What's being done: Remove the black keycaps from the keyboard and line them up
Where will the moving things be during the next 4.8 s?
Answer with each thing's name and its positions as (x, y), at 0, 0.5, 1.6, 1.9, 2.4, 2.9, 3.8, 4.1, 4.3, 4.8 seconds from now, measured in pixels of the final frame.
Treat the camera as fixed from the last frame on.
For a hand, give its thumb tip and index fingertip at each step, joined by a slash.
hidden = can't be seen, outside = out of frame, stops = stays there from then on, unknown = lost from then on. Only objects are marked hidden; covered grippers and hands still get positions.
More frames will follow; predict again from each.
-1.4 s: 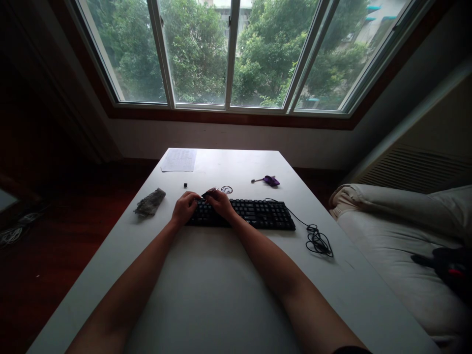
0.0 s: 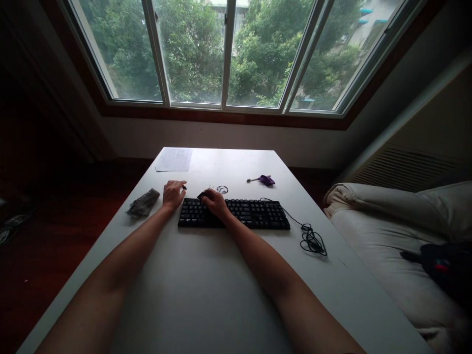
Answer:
left hand: (185, 190)/(187, 183) (185, 186)/(190, 179) (183, 193)/(187, 190) (185, 199)/(188, 198) (188, 202)/(190, 200) (188, 201)/(191, 200) (187, 201)/(190, 200) (187, 201)/(190, 200) (189, 202)/(191, 198) (192, 204)/(195, 199)

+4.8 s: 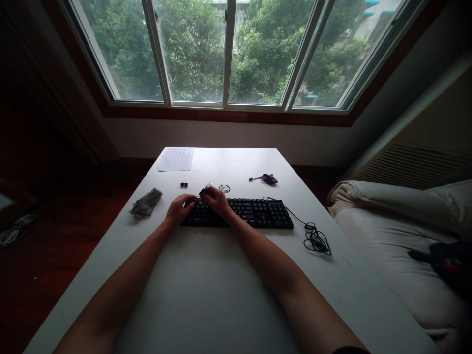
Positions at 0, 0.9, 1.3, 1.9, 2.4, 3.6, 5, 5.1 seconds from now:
black keycap: hidden (198, 200) (198, 200) (198, 200) (198, 200) (197, 200) (181, 187) (182, 187)
left hand: (194, 203)/(197, 198) (194, 203)/(197, 198) (194, 201)/(196, 197) (193, 202)/(195, 197) (193, 202)/(195, 197) (192, 202)/(195, 197) (182, 192)/(183, 186) (181, 191)/(183, 185)

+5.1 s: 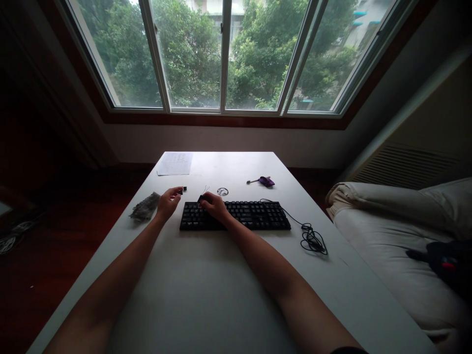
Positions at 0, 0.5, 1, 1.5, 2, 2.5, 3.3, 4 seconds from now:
black keycap: (181, 191) (189, 187) stops
left hand: (180, 195)/(182, 188) (188, 190)/(191, 186) (191, 189)/(193, 186) (189, 191)/(190, 186) (190, 191)/(190, 186) (189, 190)/(190, 186) (188, 189)/(189, 186) (182, 192)/(183, 188)

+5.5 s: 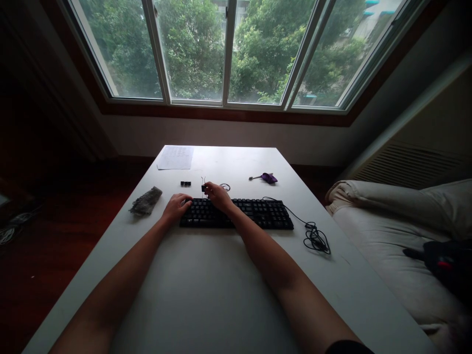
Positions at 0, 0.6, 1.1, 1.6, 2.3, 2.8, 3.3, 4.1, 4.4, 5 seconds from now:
black wire keycap puller: (204, 188) (205, 192) (209, 191) (213, 188) (203, 196) stops
right hand: (206, 191)/(203, 188) (207, 196)/(204, 194) (211, 195)/(210, 194) (215, 191)/(214, 191) (204, 200)/(202, 199) stops

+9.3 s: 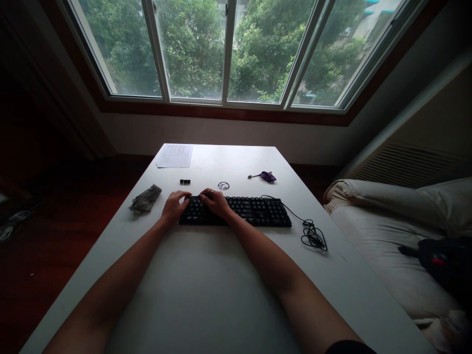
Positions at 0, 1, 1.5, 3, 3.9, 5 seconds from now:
black wire keycap puller: (202, 194) (203, 196) (204, 195) (210, 184) (209, 193) (213, 191)
black keycap: (195, 197) (195, 180) (194, 181) stops
left hand: (188, 200)/(192, 195) (195, 182)/(197, 180) (194, 182)/(196, 180) (193, 198)/(195, 196) stops
right hand: (202, 197)/(200, 197) (202, 196)/(201, 197) (203, 196)/(201, 197) (211, 184)/(208, 183) (211, 196)/(208, 194) (215, 190)/(213, 190)

